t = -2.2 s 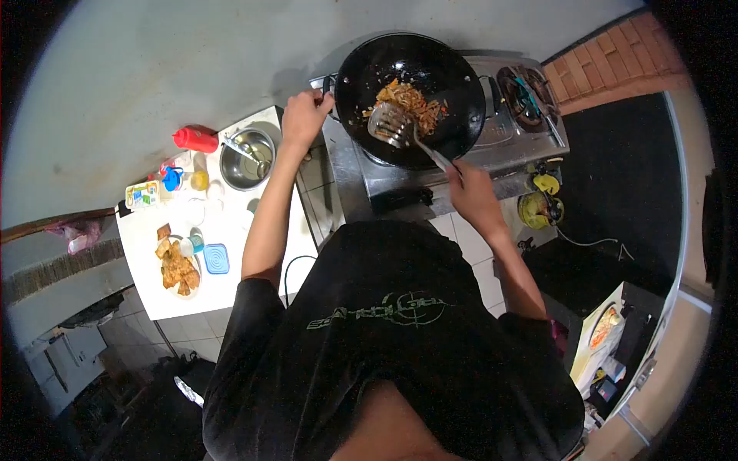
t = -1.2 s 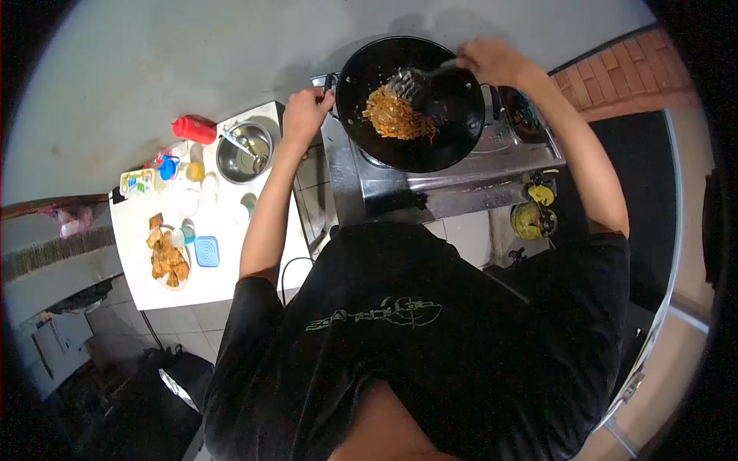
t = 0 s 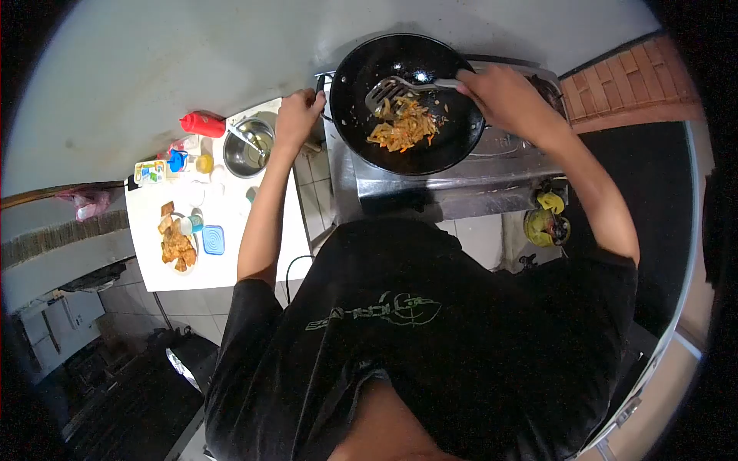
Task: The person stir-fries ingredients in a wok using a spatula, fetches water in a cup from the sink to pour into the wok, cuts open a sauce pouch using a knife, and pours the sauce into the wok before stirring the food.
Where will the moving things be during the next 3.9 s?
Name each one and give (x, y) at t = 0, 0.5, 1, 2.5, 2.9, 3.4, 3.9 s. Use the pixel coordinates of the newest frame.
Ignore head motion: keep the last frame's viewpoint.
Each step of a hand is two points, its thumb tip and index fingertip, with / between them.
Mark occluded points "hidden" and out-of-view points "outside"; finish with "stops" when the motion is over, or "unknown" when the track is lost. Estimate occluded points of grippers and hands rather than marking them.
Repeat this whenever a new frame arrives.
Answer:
slotted metal spatula: (406, 89) (440, 108) (441, 120) (441, 120) (441, 120) hidden hidden
clear plastic cup: (196, 194) (196, 194) (196, 194) (193, 202) (180, 212) (105, 306) (72, 298)
left hand: (325, 90)/(313, 101) (303, 398)/(321, 401) (379, 448)/(371, 453) (178, 396)/(174, 388) (166, 362)/(168, 358) (121, 372)/(120, 365) (73, 354)/(74, 351)
right hand: (460, 83)/(468, 82) (482, 122)/(485, 119) (501, 174)/(505, 165) (194, 210)/(201, 182) (185, 212)/(180, 197) (111, 306)/(103, 290) (79, 300)/(73, 285)

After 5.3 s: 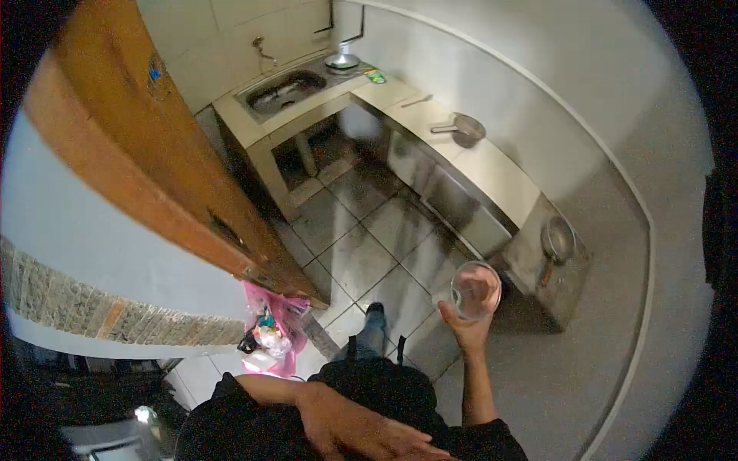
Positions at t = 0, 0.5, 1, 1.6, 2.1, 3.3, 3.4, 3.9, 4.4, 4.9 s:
clear plastic cup: (474, 290) (409, 116) (334, 63) (286, 71) (275, 75) stops
left hand: outside (325, 151)/(330, 154) (297, 88)/(293, 90) (258, 36)/(260, 31) (262, 41)/(259, 39) (261, 35)/(259, 36) stops
right hand: (438, 300)/(465, 276) (396, 130)/(411, 103) (330, 71)/(332, 57) (282, 73)/(288, 66) (273, 79)/(280, 68) stops

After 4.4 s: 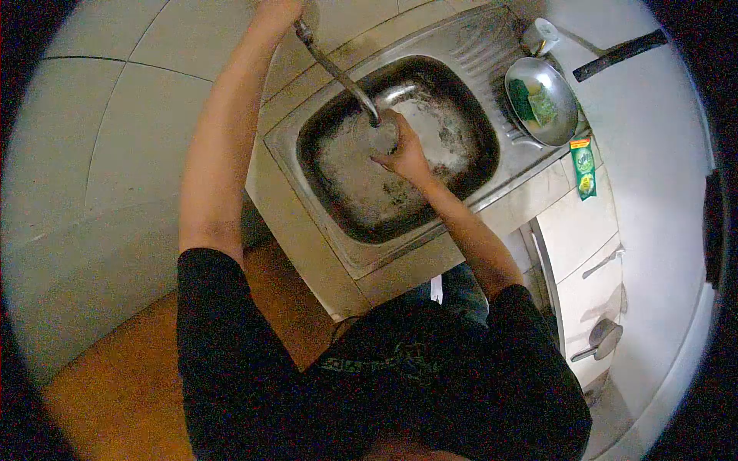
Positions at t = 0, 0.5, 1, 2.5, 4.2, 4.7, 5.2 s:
clear plastic cup: (378, 133) (377, 134) (377, 134) (418, 153) hidden hidden hidden
left hand: outside outside (303, 22)/(296, 3) (255, 24)/(267, 12) unknown
right hand: (372, 152)/(387, 108) (371, 152)/(386, 107) (371, 154)/(389, 107) (408, 173)/(433, 129) unknown

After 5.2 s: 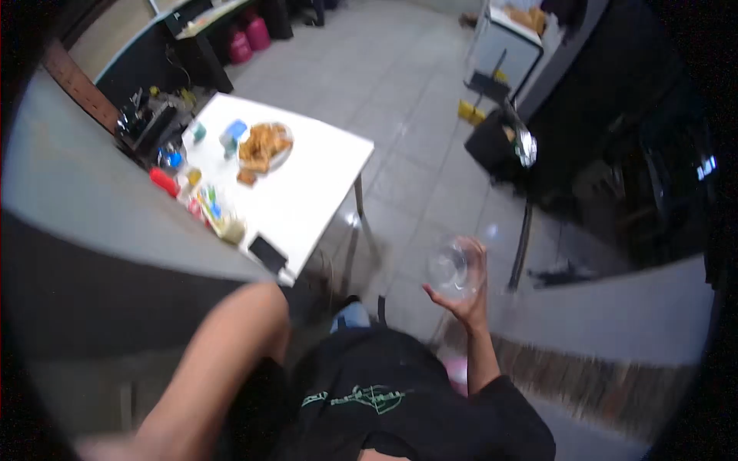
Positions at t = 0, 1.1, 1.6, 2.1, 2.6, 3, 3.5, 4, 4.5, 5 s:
clear plastic cup: hidden (372, 1) outside (187, 23) (134, 67) (122, 92) (121, 103) (122, 106) (119, 100) (137, 78)

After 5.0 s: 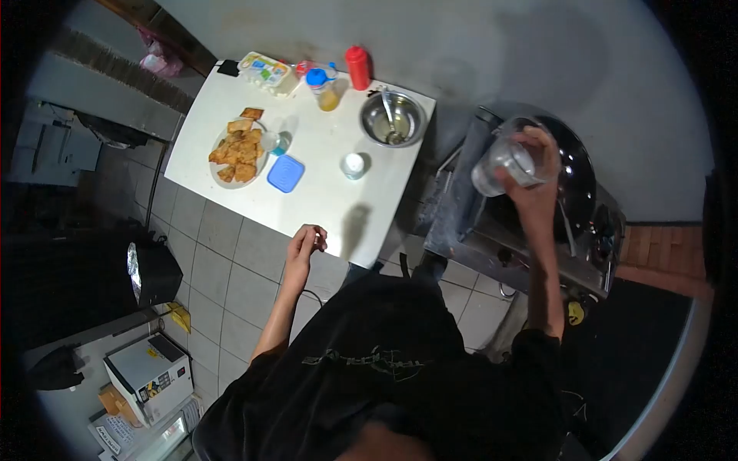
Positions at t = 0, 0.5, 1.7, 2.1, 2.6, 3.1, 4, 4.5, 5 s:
clear plastic cup: (510, 159) (312, 117) (315, 122) stops
left hand: (311, 226)/(322, 234) (256, 253)/(264, 258) (423, 245)/(413, 246) (503, 270)/(492, 273) (510, 262)/(503, 265) (512, 265)/(503, 269) (510, 262)/(503, 269) (511, 261)/(502, 267) (481, 268)/(460, 278)
right hand: (494, 168)/(527, 127) (306, 131)/(316, 100) (468, 307)/(479, 297) (487, 365)/(490, 362) (476, 369)/(475, 367) (474, 369)/(473, 365) (473, 370)/(472, 368) (476, 371)/(474, 369) (530, 362)/(530, 357)

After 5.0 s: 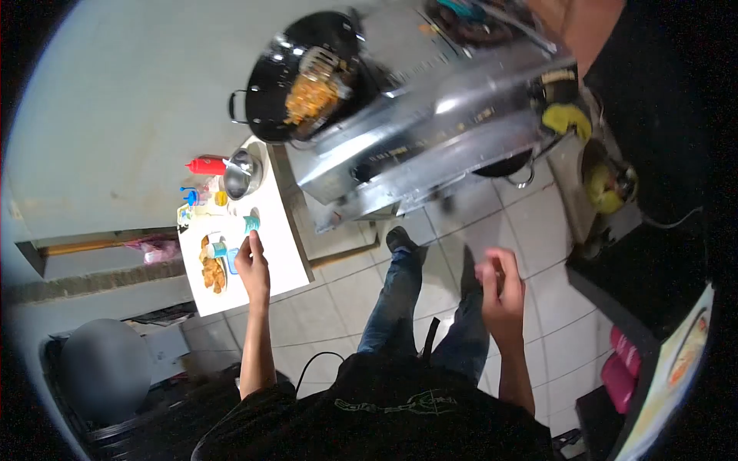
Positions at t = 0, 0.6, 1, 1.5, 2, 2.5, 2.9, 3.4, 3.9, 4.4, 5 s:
slotted metal spatula: (334, 71) (315, 74) (311, 64) (303, 47) (292, 61) (296, 37) (271, 46) (294, 38) (249, 71) (273, 82) (268, 111)
left hand: (253, 228)/(264, 248) (185, 161)/(201, 169) (194, 141)/(210, 148) (222, 103)/(230, 112) stops
right hand: (488, 262)/(488, 254) (325, 83)/(341, 63) (304, 56)/(322, 43) (271, 27)/(281, 21) (267, 33)/(279, 24) (270, 10)/(277, 8) (261, 12)/(259, 11) (270, 14)/(275, 7) (239, 48)/(240, 38) (273, 101)/(264, 79) (257, 126)/(258, 101)

